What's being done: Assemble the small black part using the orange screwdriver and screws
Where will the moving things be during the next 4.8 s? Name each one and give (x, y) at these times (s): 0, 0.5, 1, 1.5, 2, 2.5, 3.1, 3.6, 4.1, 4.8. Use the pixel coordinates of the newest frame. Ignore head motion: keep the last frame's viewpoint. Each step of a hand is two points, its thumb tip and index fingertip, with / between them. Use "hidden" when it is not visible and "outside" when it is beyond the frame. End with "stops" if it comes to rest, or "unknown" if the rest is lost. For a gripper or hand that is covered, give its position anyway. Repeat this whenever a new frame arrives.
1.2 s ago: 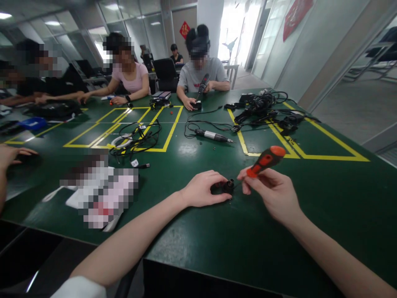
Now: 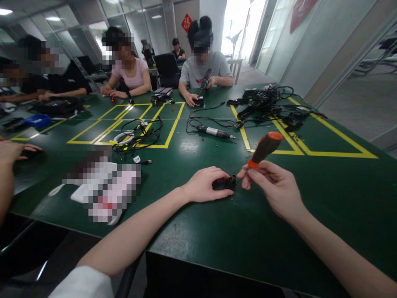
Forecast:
orange and black screwdriver: (260, 154) (260, 154) (261, 155) (262, 154) (260, 152) (259, 155) (265, 159) (268, 161) (265, 153) (263, 154)
right hand: (245, 170)/(242, 169) (245, 171)/(241, 171) (246, 171)/(243, 172) (245, 172)/(243, 171) (244, 171)/(240, 169) (244, 173)/(241, 171) (240, 174)/(244, 175) (240, 174)/(244, 177) (246, 171)/(247, 171) (245, 172)/(246, 171)

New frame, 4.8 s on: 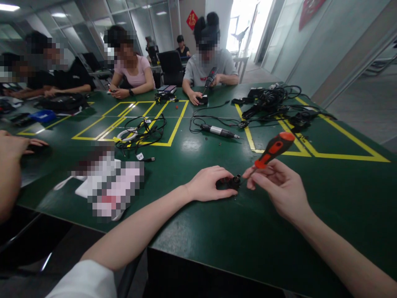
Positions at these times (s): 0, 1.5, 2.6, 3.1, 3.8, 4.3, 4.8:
orange and black screwdriver: (269, 154) (274, 154) (280, 156) (274, 157) (272, 156) (272, 153) (275, 155)

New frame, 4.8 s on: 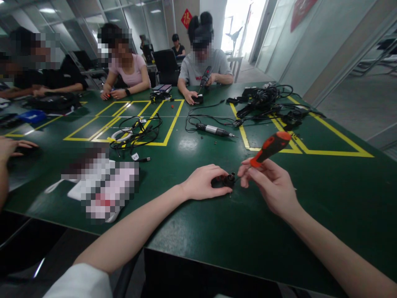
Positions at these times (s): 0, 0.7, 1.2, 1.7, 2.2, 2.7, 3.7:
orange and black screwdriver: (265, 152) (263, 155) (231, 157) (226, 166) (226, 166) (226, 166) (227, 163)
small black part: (224, 180) (224, 180) (223, 180) (228, 168) (235, 171) (242, 175) (242, 179)
left hand: (232, 192)/(228, 181) (232, 193)/(228, 181) (232, 192)/(228, 183) (235, 177)/(233, 174) (239, 177)/(234, 176) (216, 162)/(211, 170) (212, 166)/(221, 161)
right hand: (246, 169)/(241, 166) (241, 170)/(245, 171) (238, 168)/(238, 171) (238, 173)/(232, 167) (233, 176)/(224, 165) (242, 183)/(238, 182) (246, 186)/(243, 175)

